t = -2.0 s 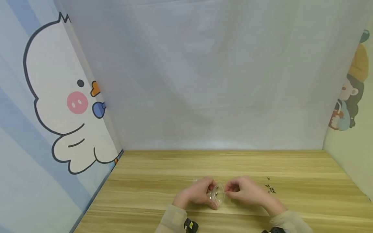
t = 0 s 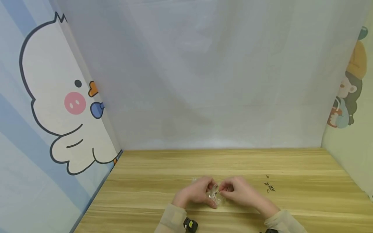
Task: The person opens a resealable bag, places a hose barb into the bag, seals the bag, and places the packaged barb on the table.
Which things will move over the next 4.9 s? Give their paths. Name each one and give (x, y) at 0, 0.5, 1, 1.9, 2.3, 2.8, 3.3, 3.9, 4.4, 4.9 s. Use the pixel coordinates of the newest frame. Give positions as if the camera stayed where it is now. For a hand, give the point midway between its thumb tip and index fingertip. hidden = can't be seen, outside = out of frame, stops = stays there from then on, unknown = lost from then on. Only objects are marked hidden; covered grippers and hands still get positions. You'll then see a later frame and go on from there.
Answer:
right hand: (215, 188) (216, 188) (216, 188) (225, 183) (236, 183) (254, 182) (260, 185) (261, 186) stops

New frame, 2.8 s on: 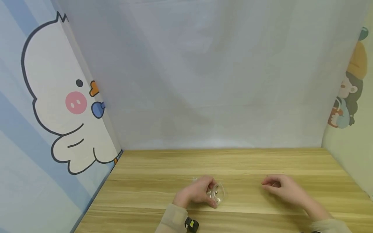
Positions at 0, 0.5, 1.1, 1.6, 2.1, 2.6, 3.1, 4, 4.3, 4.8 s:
right hand: (255, 182) (261, 185) (262, 187) (262, 187) (262, 188) stops

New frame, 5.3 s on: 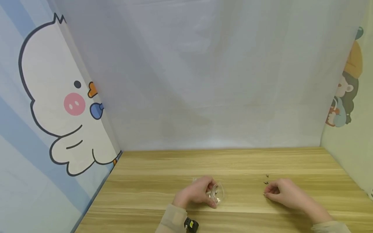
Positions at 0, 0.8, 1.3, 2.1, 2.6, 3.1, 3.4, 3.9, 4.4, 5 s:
small dark metal hose barb: (264, 194) (245, 192) (231, 190) (217, 192) hidden hidden hidden hidden hidden hidden
right hand: (259, 191) (240, 189) (227, 188) (216, 188) (227, 187) (252, 183) (265, 183) (266, 185) (266, 186) (265, 188)

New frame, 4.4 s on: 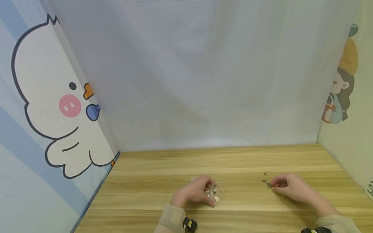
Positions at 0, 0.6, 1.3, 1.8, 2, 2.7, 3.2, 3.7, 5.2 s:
small dark metal hose barb: (272, 188) (270, 189) (269, 189) (250, 190) (238, 190) (216, 191) stops
right hand: (264, 184) (263, 186) (262, 186) (244, 188) (234, 188) (214, 189) (213, 189) (213, 188) (235, 184)

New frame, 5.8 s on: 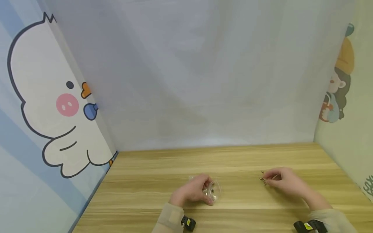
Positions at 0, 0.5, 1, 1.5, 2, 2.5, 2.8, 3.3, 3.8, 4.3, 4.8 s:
small dark metal hose barb: (268, 183) (268, 183) (267, 183) (267, 183) (268, 183) (262, 182) (254, 184) (237, 188) (217, 189) (213, 191) hidden
right hand: (257, 176) (261, 179) (260, 179) (261, 178) (261, 178) (255, 179) (248, 181) (233, 184) (214, 186) (212, 187) (226, 183)

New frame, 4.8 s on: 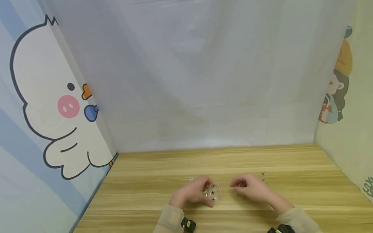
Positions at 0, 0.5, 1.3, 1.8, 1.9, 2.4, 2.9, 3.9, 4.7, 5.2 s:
small dark metal hose barb: hidden hidden (266, 187) (266, 188) (266, 188) (267, 189) (264, 190) (242, 191) (220, 188) (216, 190)
right hand: (227, 184) (251, 180) (259, 183) (260, 185) (260, 185) (260, 185) (257, 186) (237, 188) (217, 184) (214, 185)

